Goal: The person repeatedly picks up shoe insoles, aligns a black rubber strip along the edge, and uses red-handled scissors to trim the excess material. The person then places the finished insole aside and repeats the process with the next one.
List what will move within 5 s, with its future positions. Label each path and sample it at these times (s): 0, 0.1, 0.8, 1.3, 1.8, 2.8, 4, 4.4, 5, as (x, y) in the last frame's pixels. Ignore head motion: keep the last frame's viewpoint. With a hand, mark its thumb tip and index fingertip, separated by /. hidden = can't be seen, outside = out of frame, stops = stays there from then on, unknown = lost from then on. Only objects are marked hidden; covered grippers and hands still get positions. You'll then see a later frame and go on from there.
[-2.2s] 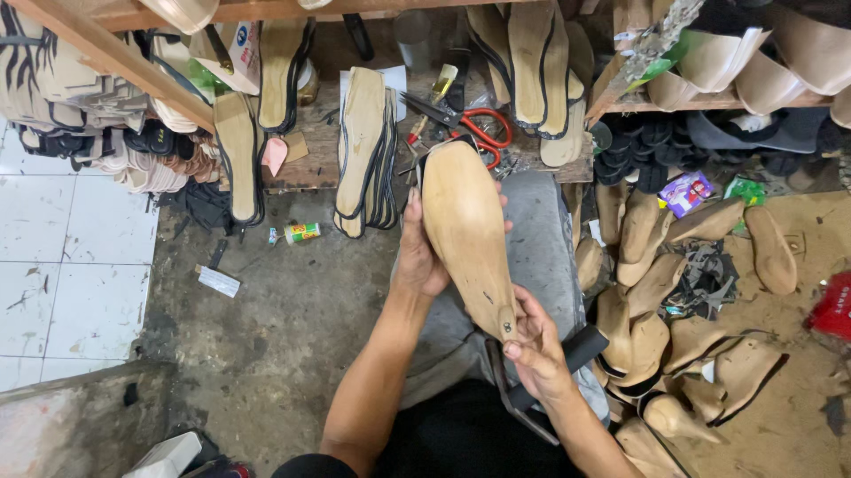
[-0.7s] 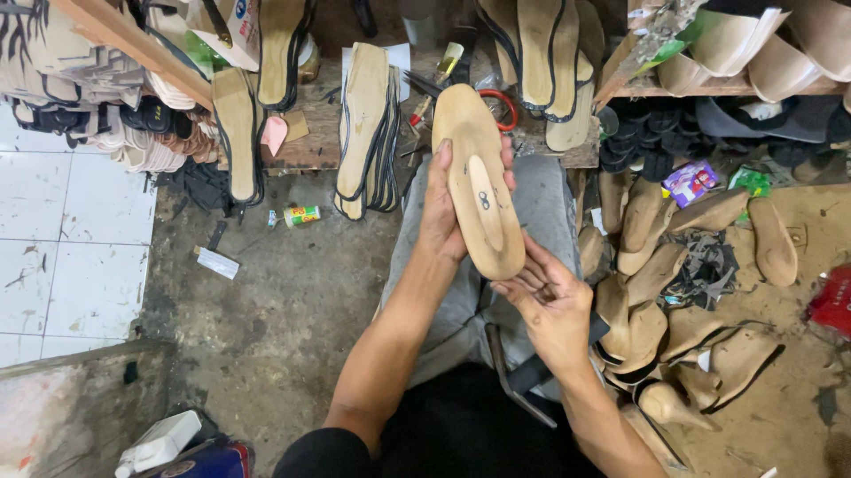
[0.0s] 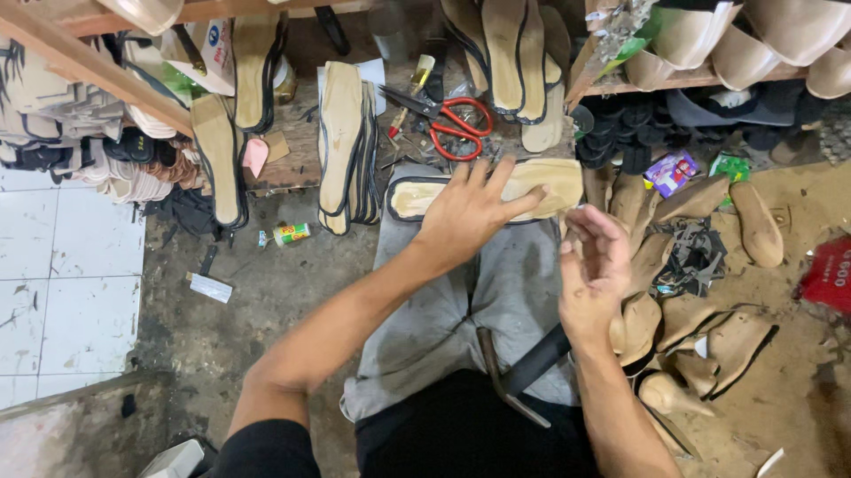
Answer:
metal cobbler's hammer with black handle: (527, 369) (527, 369) (527, 369) (527, 369) (527, 369) (527, 369) (538, 254) stops
left hand: (503, 207)/(545, 186) (509, 212)/(545, 195) (471, 218)/(473, 203) (469, 221)/(470, 207) (469, 217)/(470, 204) (474, 212)/(472, 201) (483, 214)/(481, 199) (489, 217)/(475, 182) (487, 212)/(474, 179)
right hand: (568, 243)/(587, 214) (554, 239)/(563, 204) (517, 258)/(478, 216) (455, 139)/(444, 133) (451, 139)/(455, 141) (483, 210)/(484, 202) (518, 272)/(527, 252) stops

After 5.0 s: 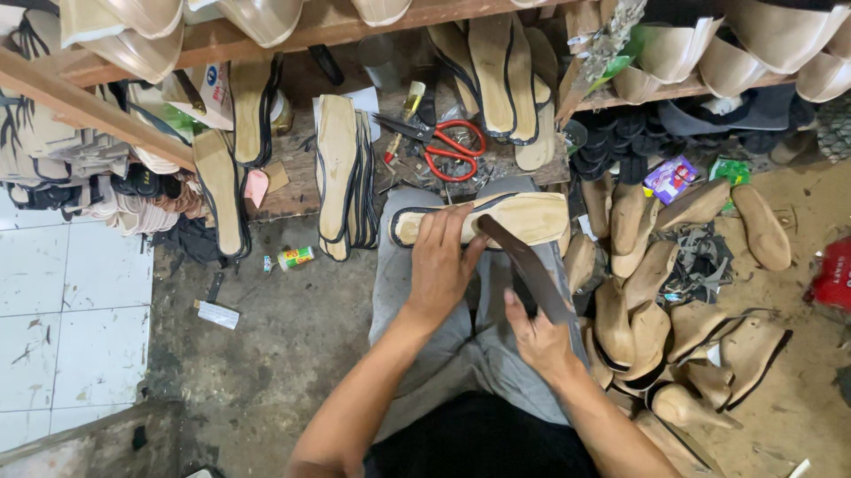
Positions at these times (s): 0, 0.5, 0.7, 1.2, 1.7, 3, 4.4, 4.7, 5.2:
wooden shoe last marked 8 with black-edged insole: (481, 220) (480, 218) (480, 216) (496, 224) (444, 255) (419, 288) (425, 237) (433, 273) (448, 323)
red-handled scissors: (435, 139) (435, 139) (435, 139) (435, 139) (435, 139) (460, 162) (521, 285) (521, 312) (509, 303)
metal cobbler's hammer with black handle: (529, 274) (541, 288) (548, 356) (543, 416) stops
left hand: (483, 236)/(468, 205) (467, 250)/(471, 206) (466, 238)/(473, 202) (494, 264)/(472, 201) (428, 270)/(436, 208) (401, 246)/(434, 232) (401, 201)/(421, 183) (423, 219)/(427, 210) (455, 272)/(460, 254)
right hand: (512, 295)/(520, 272) (528, 311)/(536, 315) (561, 361)/(552, 351) (538, 326)/(552, 272) (488, 381)/(483, 305) (447, 189)/(459, 175) (480, 336)/(500, 297) (490, 344)/(498, 320) (489, 296)/(510, 280)

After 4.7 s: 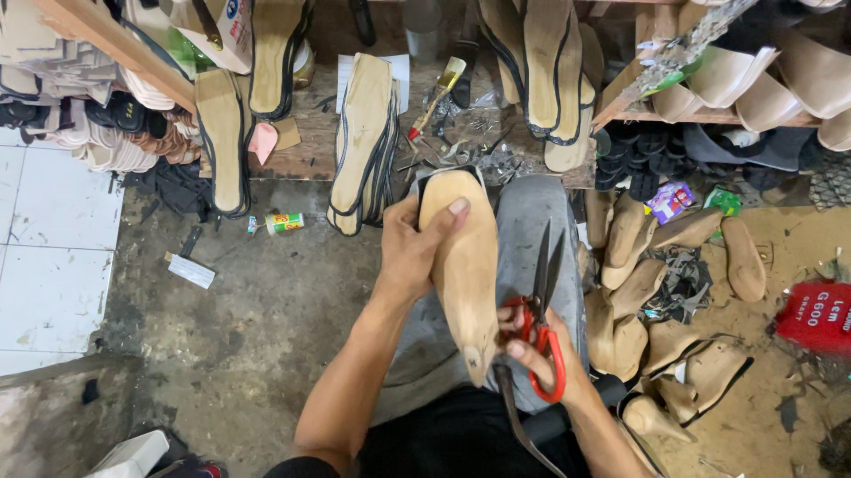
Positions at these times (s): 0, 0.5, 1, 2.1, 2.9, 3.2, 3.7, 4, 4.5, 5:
wooden shoe last marked 8 with black-edged insole: (463, 266) (477, 320) (457, 323) (442, 326) (538, 301) (397, 199) (365, 181) (360, 171) (376, 175) (396, 214)
red-handled scissors: (539, 316) (535, 308) (546, 304) (564, 294) (658, 247) (545, 277) (514, 289) (522, 288) (515, 277) (477, 125)
left hand: (463, 207)/(465, 199) (494, 269)/(498, 250) (498, 294)/(499, 273) (483, 293)/(481, 273) (521, 387)/(533, 331) (483, 267)/(466, 234) (469, 249)/(451, 218) (464, 258)/(453, 222) (469, 266)/(454, 225) (464, 273)/(444, 237)
right hand: (503, 345)/(513, 321) (514, 297)/(540, 283) (527, 306)/(547, 288) (542, 317)/(557, 299) (587, 278)/(608, 252) (533, 289)/(514, 264) (482, 299)/(514, 283) (507, 290)/(533, 299) (503, 275)/(518, 279) (474, 150)/(472, 130)

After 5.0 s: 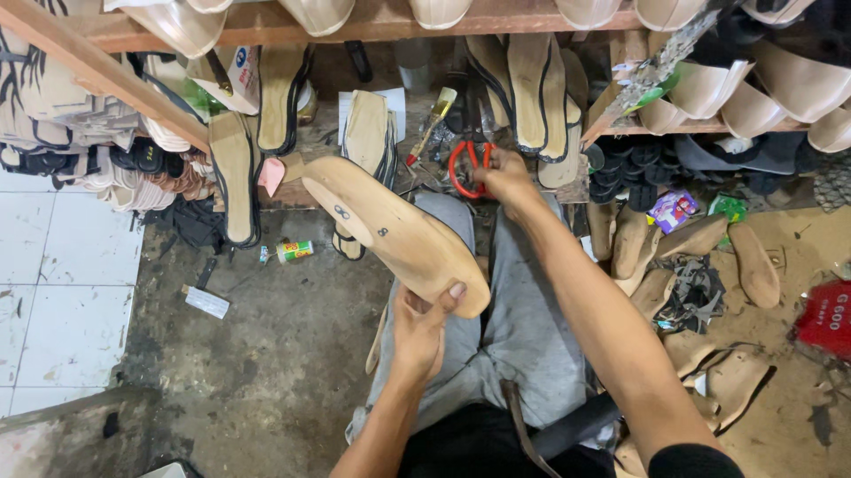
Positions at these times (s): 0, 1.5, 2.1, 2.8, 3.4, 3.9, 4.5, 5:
wooden shoe last marked 8 with black-edged insole: (396, 236) (731, 388) (718, 378) stops
red-handled scissors: (471, 149) (488, 151) stops
darker worn wooden shoe last: (629, 242) (629, 242) (629, 242) (629, 242) (619, 238) (631, 281) (602, 261) (522, 273)
black and tan insole with yellow logo: (529, 90) (529, 90) (529, 90) (529, 90) (529, 90) (526, 74) (500, 210) (479, 252)
left hand: (461, 289)/(442, 255) (431, 264)/(437, 238) (438, 272)/(448, 249) (449, 269)/(457, 246) (461, 247)/(464, 225) (553, 100)/(519, 62) (507, 248)/(492, 185) (460, 262)/(480, 228)
right hand: (469, 172)/(466, 153) (751, 399)/(724, 409) (724, 404)/(744, 395) (645, 278)/(651, 277) (610, 229)/(636, 235) (660, 317)/(625, 293) (623, 332)/(627, 283) (535, 360)/(561, 309)

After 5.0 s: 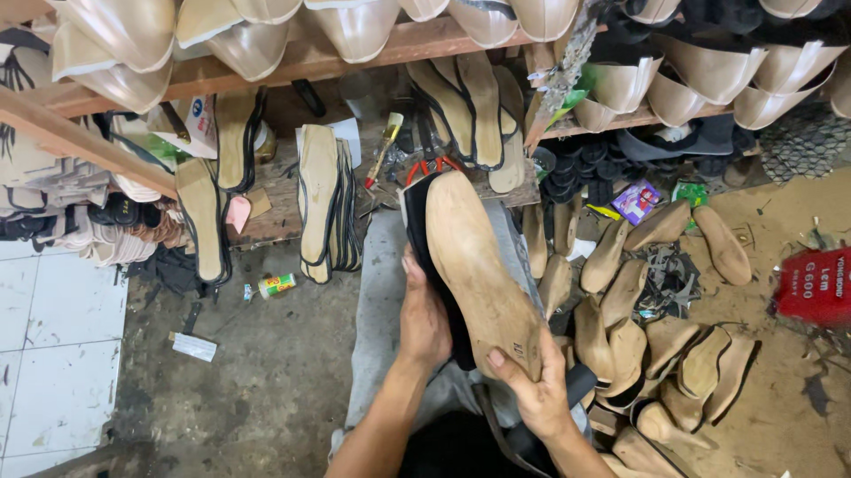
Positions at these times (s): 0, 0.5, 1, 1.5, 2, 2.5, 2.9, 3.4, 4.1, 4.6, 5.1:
darker worn wooden shoe last: (481, 276) (449, 268) (428, 228) (426, 229) (439, 256) (450, 254) (469, 251) (465, 251) (461, 255) stops
black and tan insole with yellow logo: (428, 259) (392, 204) (390, 203) (389, 203) (388, 203) (403, 210) (451, 244) (451, 242) (447, 245) stops
left hand: (407, 270)/(429, 237) (412, 248)/(448, 225) (372, 192)/(437, 178) (372, 192)/(436, 179) (374, 226)/(441, 195) (432, 274)/(453, 213) (464, 286)/(492, 237) (442, 230)/(466, 200) (446, 253)/(446, 242) stops
right hand: (492, 356)/(514, 304) (471, 359)/(485, 290) (471, 313)/(483, 262) (467, 316)/(479, 265) (474, 358)/(467, 292) (489, 360)/(472, 298) (521, 308)/(549, 279) (489, 299)/(455, 252) (433, 188)/(423, 180) (416, 183)/(417, 181) (464, 229)/(468, 227)

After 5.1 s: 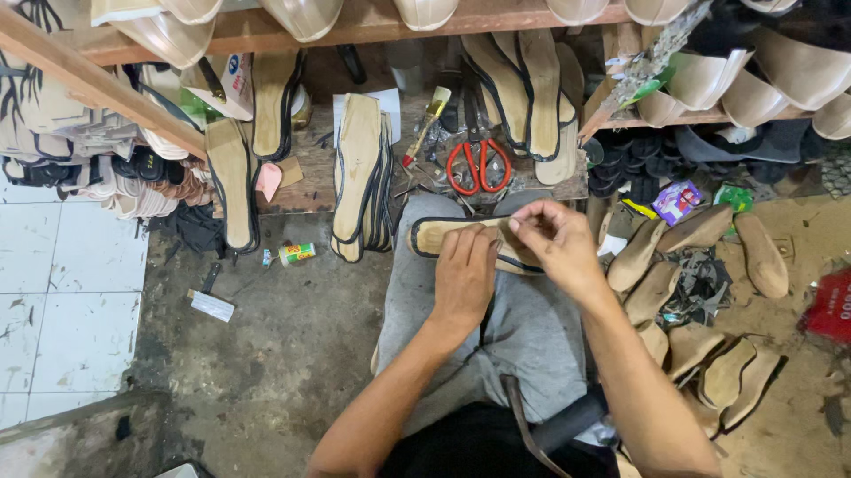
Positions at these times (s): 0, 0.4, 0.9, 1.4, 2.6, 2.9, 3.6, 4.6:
metal cobbler's hammer with black handle: (561, 425) (561, 425) (564, 432) (570, 272) (574, 279) (557, 277) (569, 423) (563, 429)
darker worn wooden shoe last: (503, 252) (504, 249) (511, 255) (511, 255) (512, 254) (508, 248) (530, 225) (501, 247)
black and tan insole with yellow logo: (495, 242) (501, 241) (505, 245) (503, 246) (502, 244) (503, 239) (508, 211) (461, 167)
left hand: (495, 245)/(492, 232) (491, 249)/(495, 236) (496, 248)/(495, 236) (496, 247)/(496, 234) (506, 248)/(485, 214) (512, 255)/(488, 211) (517, 271)/(504, 203) (490, 261)/(501, 231)
right hand: (513, 223)/(516, 221) (507, 250)/(509, 238) (595, 452)/(572, 411) (546, 306)/(556, 279) (547, 307)/(562, 269) (537, 307)/(542, 310) (611, 336)/(604, 340) (520, 363)/(518, 296)

